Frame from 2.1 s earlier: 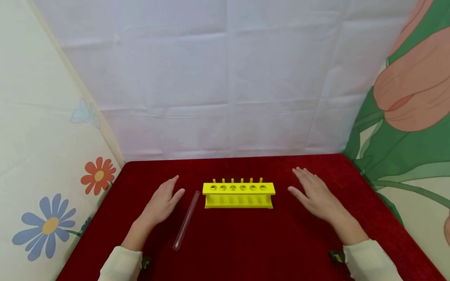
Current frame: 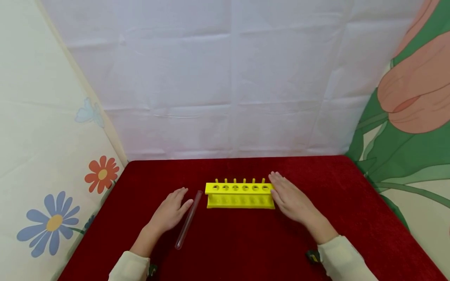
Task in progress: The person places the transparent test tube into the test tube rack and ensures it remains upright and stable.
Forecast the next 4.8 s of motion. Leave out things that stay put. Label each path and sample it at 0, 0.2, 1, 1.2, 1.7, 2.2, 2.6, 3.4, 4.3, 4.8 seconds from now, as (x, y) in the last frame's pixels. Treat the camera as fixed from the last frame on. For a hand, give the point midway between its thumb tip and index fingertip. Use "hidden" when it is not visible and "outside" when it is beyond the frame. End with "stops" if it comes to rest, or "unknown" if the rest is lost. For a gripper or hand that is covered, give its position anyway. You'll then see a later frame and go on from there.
transparent test tube: (189, 220) (189, 220) (189, 220) (189, 220) (189, 220) (189, 220) (189, 220) (189, 219) (186, 214) (184, 208)
left hand: (199, 195) (201, 197) (204, 202) (204, 203) (204, 207) (204, 212) (204, 213) (203, 212) (200, 208) (198, 201)

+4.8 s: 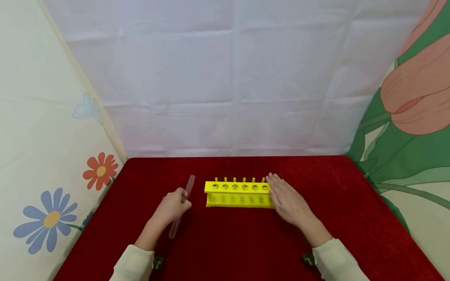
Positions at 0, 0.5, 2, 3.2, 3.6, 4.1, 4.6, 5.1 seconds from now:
transparent test tube: (183, 207) (184, 201) (194, 190) (202, 185) (206, 183) (212, 181) (217, 179) (221, 176)
left hand: (197, 200) (198, 194) (208, 184) (216, 179) (220, 177) (226, 174) (231, 172) (235, 170)

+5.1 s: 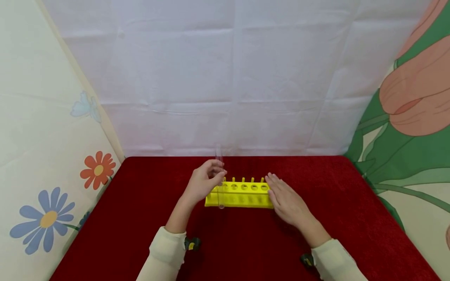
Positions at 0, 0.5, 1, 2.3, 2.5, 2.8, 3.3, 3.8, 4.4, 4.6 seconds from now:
transparent test tube: (220, 176) (224, 175) (228, 174) (236, 171) (238, 170) (240, 169) (246, 167) (251, 165) (255, 163) (256, 162)
left hand: (234, 170) (239, 168) (243, 167) (251, 164) (252, 163) (255, 162) (260, 159) (264, 157) (269, 157) (270, 156)

